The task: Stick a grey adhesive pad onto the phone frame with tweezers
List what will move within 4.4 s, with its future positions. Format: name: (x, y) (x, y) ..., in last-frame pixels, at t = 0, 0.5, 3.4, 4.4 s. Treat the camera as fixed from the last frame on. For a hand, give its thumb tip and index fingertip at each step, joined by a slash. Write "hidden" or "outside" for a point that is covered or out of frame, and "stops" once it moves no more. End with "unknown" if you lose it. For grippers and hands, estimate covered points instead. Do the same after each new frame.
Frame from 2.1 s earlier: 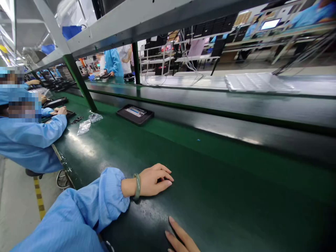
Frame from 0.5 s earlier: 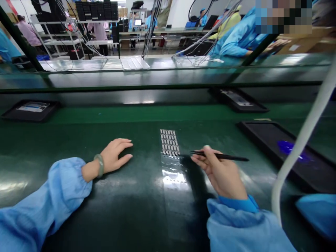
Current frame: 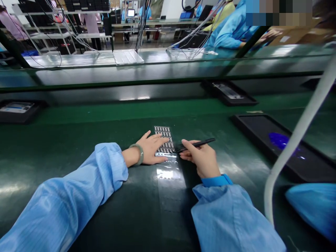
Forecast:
black tweezers: (195, 145) (195, 142) hidden (141, 137)
black tray with phone frame: (229, 92) (229, 92) hidden (105, 169)
small grey adhesive pad: hidden (176, 148) hidden (122, 157)
left hand: (168, 159)/(169, 140) (168, 161)/(169, 138) (133, 134)/(137, 134) (91, 179)/(85, 155)

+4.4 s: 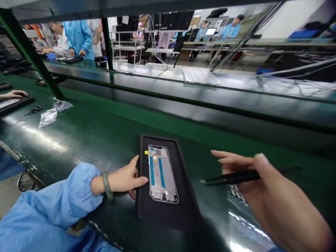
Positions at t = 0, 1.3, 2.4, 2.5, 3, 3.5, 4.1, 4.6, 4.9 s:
black tweezers: (247, 176) (184, 170) (180, 173) (180, 173) (179, 173) (179, 174) (186, 160) (178, 163) (178, 163)
black tray with phone frame: (165, 181) (162, 200) stops
small grey adhesive pad: (202, 182) (155, 165) stops
left hand: (149, 181)/(141, 155) (153, 186)/(152, 174) (154, 186)/(152, 174) (154, 186)/(152, 174) (154, 186)/(155, 173) (155, 185)/(154, 173) stops
right hand: (256, 154)/(222, 164) (170, 162)/(176, 168) (165, 166)/(171, 172) (166, 167)/(171, 172) (165, 166)/(170, 172) (166, 168)/(170, 173) (171, 156)/(176, 156) (163, 161)/(170, 161) (164, 160)/(169, 162)

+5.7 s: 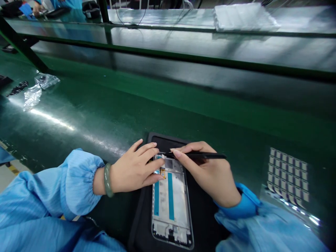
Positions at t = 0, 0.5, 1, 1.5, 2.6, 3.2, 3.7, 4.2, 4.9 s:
black tweezers: (194, 155) (195, 160) (196, 158) (193, 160) (195, 157) (190, 155) (201, 157) (198, 159) (200, 161)
left hand: (162, 177)/(163, 162) (161, 173)/(164, 158) stops
right hand: (175, 149)/(179, 151) (175, 154)/(180, 154) (176, 154)/(182, 153) (173, 156)/(177, 155) (175, 153)/(178, 151) (173, 151)/(175, 152) (177, 151)/(184, 151) (176, 154)/(179, 152) (177, 155)/(182, 154)

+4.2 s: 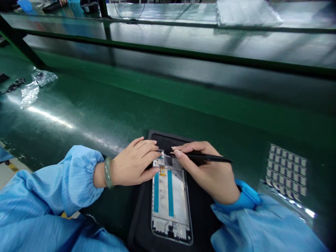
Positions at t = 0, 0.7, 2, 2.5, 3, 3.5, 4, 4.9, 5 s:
black tweezers: (198, 156) (200, 158) (191, 150) (192, 148) (191, 151) (192, 150) (188, 152) (212, 141) (211, 140)
black tray with phone frame: (171, 194) (171, 194) (171, 194) (171, 194) (171, 194) (171, 194) (171, 194) (173, 182) (173, 173)
left hand: (159, 168)/(162, 157) (159, 168)/(161, 157) (159, 169)/(161, 156) (160, 172)/(161, 157) (160, 171)/(161, 156) (160, 171)/(161, 157) (160, 171)/(161, 157) (157, 167)/(165, 152) (158, 166)/(165, 147)
right hand: (176, 151)/(179, 149) (177, 153)/(182, 151) (172, 148)/(175, 147) (173, 144)/(177, 145) (173, 147)/(174, 148) (173, 146)/(177, 147) (172, 148)/(172, 150) (199, 139)/(201, 141) (196, 139)/(197, 139)

